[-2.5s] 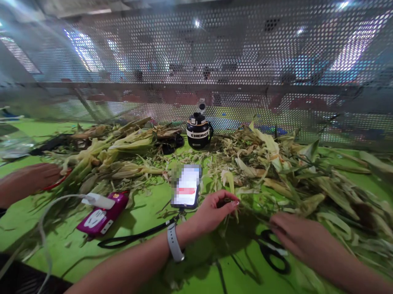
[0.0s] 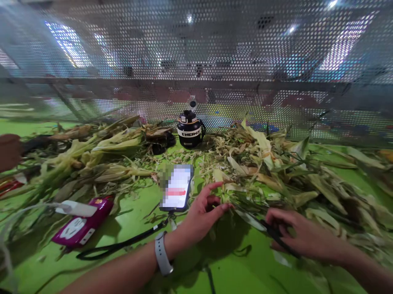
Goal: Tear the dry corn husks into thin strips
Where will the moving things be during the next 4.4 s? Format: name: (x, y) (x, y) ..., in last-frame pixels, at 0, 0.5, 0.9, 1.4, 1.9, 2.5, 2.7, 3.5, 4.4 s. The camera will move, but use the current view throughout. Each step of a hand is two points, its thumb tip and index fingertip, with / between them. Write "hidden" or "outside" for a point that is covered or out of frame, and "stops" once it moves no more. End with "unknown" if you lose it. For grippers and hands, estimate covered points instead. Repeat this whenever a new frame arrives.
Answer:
black-handled scissors: (270, 231) (263, 227) (260, 224) (255, 223) (253, 221) (253, 223) (258, 217) (254, 223) (258, 250)
pale corn husk strip: (235, 207) (233, 208) (233, 208) (233, 210) (232, 210) (234, 214) (235, 213) (229, 213) (226, 214)
left hand: (228, 204)/(222, 185) (228, 206)/(222, 185) (228, 207)/(219, 183) (229, 211)/(220, 185) (229, 210)/(220, 184) (232, 218)/(223, 188) (231, 217)/(221, 185) (231, 221)/(221, 185) (224, 209)/(220, 203)
right hand: (266, 241)/(270, 235) (261, 240)/(265, 233) (258, 235)/(260, 221) (256, 237)/(260, 226) (256, 236)/(262, 229) (255, 238)/(263, 231) (259, 231)/(267, 230) (265, 236)/(268, 226) (271, 258)/(267, 250)

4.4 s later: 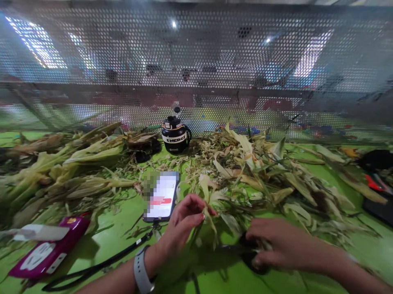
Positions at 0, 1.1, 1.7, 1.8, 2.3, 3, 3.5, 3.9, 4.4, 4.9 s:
pale corn husk strip: (209, 219) (223, 201) (222, 203) (222, 203) (224, 204) (224, 206) (228, 215) (224, 210) (231, 207) (231, 199)
left hand: (207, 214)/(204, 209) (224, 190)/(221, 193) (222, 192)/(216, 187) (221, 192)/(216, 187) (219, 202)/(223, 189) (216, 197)/(216, 192) (222, 208)/(229, 201) (213, 201)/(224, 186) (218, 200)/(226, 194) (227, 200)/(220, 198)
right hand: (254, 256)/(251, 248) (220, 198)/(230, 202) (227, 189)/(230, 193) (228, 189)/(229, 193) (227, 195)/(227, 197) (229, 207)/(223, 211) (230, 207)/(230, 212) (233, 198)/(230, 194) (232, 200)/(228, 196) (237, 189)/(240, 193)

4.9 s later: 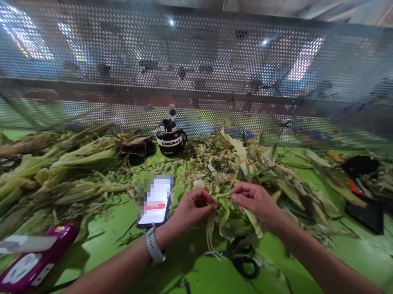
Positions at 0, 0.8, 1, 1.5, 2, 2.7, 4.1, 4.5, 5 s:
pale corn husk strip: (223, 206) (221, 212) (216, 204) (222, 199) (222, 203) (219, 210) (218, 211) (200, 233) (218, 207)
left hand: (220, 206)/(213, 204) (211, 197)/(214, 194) (214, 198)/(213, 199) (219, 204)/(219, 209) (217, 211)/(218, 211) (219, 203)/(214, 204) (216, 199)/(212, 205) (216, 206)/(210, 205) (218, 202)/(211, 207)
right hand: (230, 196)/(232, 200) (214, 213)/(210, 204) (217, 207)/(219, 187) (234, 190)/(229, 179) (231, 196)/(224, 182) (223, 209)/(219, 189) (218, 215)/(218, 212) (219, 224)/(203, 209) (213, 242)/(205, 242)

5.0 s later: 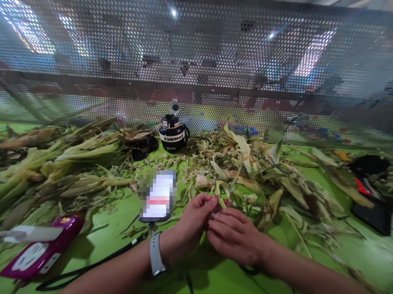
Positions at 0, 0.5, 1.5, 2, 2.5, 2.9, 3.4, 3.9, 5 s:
pale corn husk strip: (222, 203) (219, 204) (224, 212) (224, 203) (226, 204) (225, 209) (220, 222) (226, 199) (224, 197)
left hand: (221, 199)/(214, 203) (221, 203)/(215, 194) (221, 208)/(216, 206) (220, 206)/(220, 207) (218, 200)/(219, 209) (225, 201)/(218, 215) (220, 194)/(213, 207) (217, 214)/(214, 226) (216, 208)/(219, 210)
right hand: (216, 238)/(207, 237) (217, 237)/(207, 232) (228, 220)/(219, 212) (225, 198)/(223, 197) (225, 193)/(226, 196) (226, 189)/(225, 193) (224, 217)/(216, 214) (228, 201)/(225, 202) (226, 198)/(226, 204)

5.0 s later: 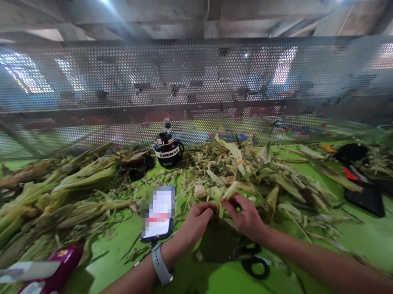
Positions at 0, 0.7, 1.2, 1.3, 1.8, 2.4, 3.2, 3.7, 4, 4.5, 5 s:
pale corn husk strip: (222, 202) (222, 198) (221, 197) (221, 198) (221, 197) (220, 198) (221, 201) (227, 201) (228, 202) (226, 213) (225, 198)
left hand: (215, 214)/(219, 216) (216, 212)/(220, 210) (213, 207)/(218, 205) (212, 207)/(218, 205) (218, 208)/(217, 205) (217, 207)/(212, 204) (223, 215)/(221, 216) (226, 213)/(222, 225) (226, 213)/(220, 228) (228, 220)/(224, 229) (225, 213)/(221, 215)
right hand: (224, 202)/(225, 208) (224, 203)/(224, 203) (227, 203)/(223, 203) (227, 204)/(223, 204) (225, 202)/(224, 201) (225, 202)/(224, 200) (223, 207)/(220, 202) (226, 198)/(228, 203) (226, 199)/(228, 203) (224, 211)/(222, 210) (223, 194)/(226, 197)

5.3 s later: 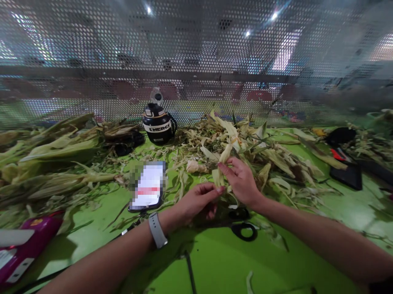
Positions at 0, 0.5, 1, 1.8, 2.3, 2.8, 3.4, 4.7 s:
pale corn husk strip: (220, 171) (220, 169) (221, 171) (203, 169) (212, 171) (212, 164) (214, 168) (208, 176)
left hand: (227, 189)/(217, 199) (219, 184)/(215, 191) (218, 181)/(213, 175) (203, 165)/(197, 168) (212, 181)/(207, 185) (209, 172)/(202, 179) (209, 173)/(200, 180) (212, 180)/(207, 183)
right hand: (220, 165)/(221, 169) (222, 162)/(223, 167) (223, 162)/(224, 168) (211, 179)/(211, 182) (218, 167)/(219, 171) (221, 168)/(218, 148) (222, 168)/(228, 168) (213, 179)/(212, 160)

